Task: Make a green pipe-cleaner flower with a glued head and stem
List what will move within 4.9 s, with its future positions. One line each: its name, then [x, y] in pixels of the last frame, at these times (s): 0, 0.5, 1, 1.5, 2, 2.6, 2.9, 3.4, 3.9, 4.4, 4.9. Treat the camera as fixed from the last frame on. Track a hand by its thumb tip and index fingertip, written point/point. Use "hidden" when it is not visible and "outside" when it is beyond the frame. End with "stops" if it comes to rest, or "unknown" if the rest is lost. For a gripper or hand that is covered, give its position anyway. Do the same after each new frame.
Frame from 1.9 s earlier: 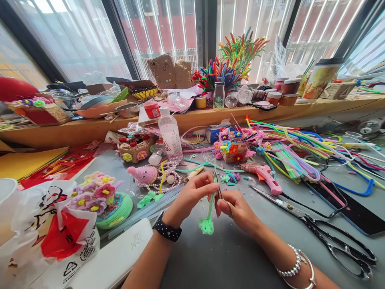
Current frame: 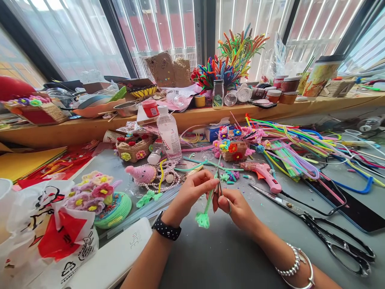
right hand: [220, 199]/[216, 214] [215, 198]/[217, 213] [210, 196]/[217, 210] [215, 200]/[218, 212] [217, 196]/[218, 212] [212, 196]/[221, 211] [211, 196]/[222, 211] [214, 196]/[217, 210] [217, 197]/[218, 210] [211, 196]/[224, 209] [212, 197]/[223, 210]

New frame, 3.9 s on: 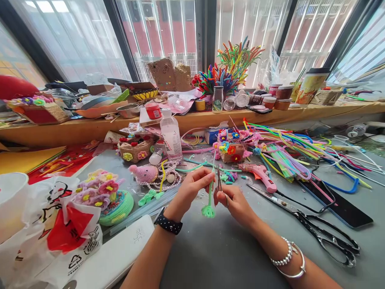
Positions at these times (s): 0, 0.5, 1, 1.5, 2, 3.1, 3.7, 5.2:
green pipe-cleaner flower: [210, 199] [206, 198] [208, 206] [210, 204] [207, 201] [212, 200] [208, 168] [198, 161]
small metal scissors: [220, 184] [217, 186] [218, 187] [221, 185] [219, 186] [218, 183] [225, 177] [209, 198]
left hand: [215, 175]/[213, 184] [216, 176]/[213, 186] [217, 181]/[208, 189] [218, 179]/[215, 187] [217, 179]/[209, 185] [217, 179]/[213, 187] [207, 170]/[213, 166] [202, 166]/[203, 170]
right hand: [218, 193]/[218, 207] [211, 193]/[224, 206] [213, 193]/[223, 207] [216, 193]/[221, 206] [217, 196]/[219, 210] [214, 189]/[223, 206] [219, 183]/[221, 200] [205, 210]/[209, 220]

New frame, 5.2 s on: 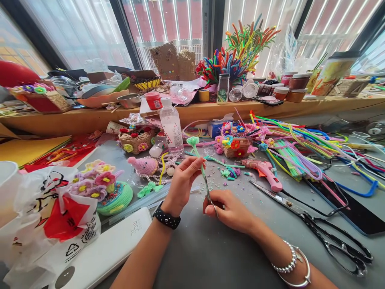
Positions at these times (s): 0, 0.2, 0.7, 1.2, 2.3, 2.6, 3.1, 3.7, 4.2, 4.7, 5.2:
green pipe-cleaner flower: [198, 156] [199, 156] [198, 156] [193, 153] [201, 158] [200, 157] [205, 154] [214, 151] [215, 151] [219, 151] [219, 153]
small metal scissors: [209, 195] [209, 195] [209, 193] [208, 190] [210, 197] [209, 194] [213, 187] [216, 184] stops
left hand: [202, 161]/[203, 165] [203, 162]/[204, 165] [202, 161]/[203, 163] [197, 158]/[198, 160] [205, 163]/[205, 169] [204, 162]/[205, 169] [201, 160]/[206, 161] [215, 173]/[213, 181] stops
right hand: [203, 208]/[208, 217] [202, 206]/[210, 216] [202, 204]/[217, 215] [206, 200]/[219, 214] [210, 209]/[211, 218] [203, 205]/[215, 215] [205, 194]/[220, 209] [209, 188]/[216, 205] [214, 190]/[214, 208] [216, 191]/[212, 207] [212, 191]/[215, 206]

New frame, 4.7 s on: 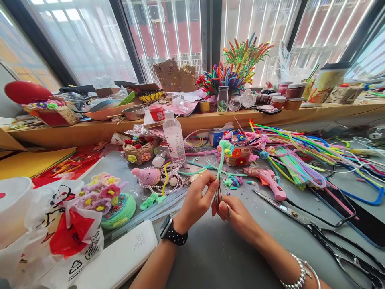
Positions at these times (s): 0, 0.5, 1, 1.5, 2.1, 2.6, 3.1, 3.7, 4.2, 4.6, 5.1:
right hand: [220, 203]/[216, 219] [215, 202]/[219, 217] [215, 203]/[220, 219] [213, 199]/[221, 216] [212, 200]/[223, 216] [215, 201]/[219, 218] [214, 200]/[219, 215] [218, 203]/[217, 217] [214, 201]/[220, 218] stops

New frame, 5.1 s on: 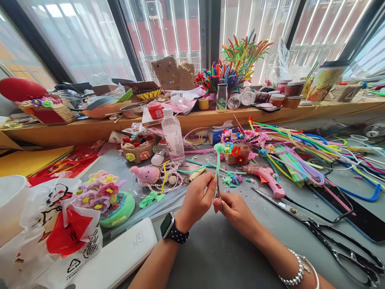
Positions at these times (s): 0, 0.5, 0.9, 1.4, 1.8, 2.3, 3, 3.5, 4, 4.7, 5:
right hand: [213, 199]/[218, 215] [215, 198]/[219, 215] [213, 197]/[223, 213] [216, 199]/[223, 215] [212, 198]/[225, 215] [215, 201]/[222, 218] [212, 198]/[223, 214] [217, 198]/[219, 216] [213, 197]/[222, 212] [214, 199]/[216, 217] [213, 199]/[219, 215]

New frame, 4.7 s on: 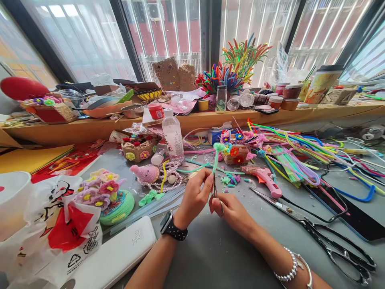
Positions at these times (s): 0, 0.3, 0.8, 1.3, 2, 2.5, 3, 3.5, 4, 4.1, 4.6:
right hand: [212, 199]/[214, 216] [212, 198]/[217, 215] [211, 200]/[217, 217] [211, 197]/[222, 214] [210, 197]/[220, 215] [213, 200]/[215, 215] [212, 196]/[221, 214] [215, 196]/[214, 214] [214, 199]/[215, 216] [215, 198]/[215, 216] [212, 196]/[219, 216]

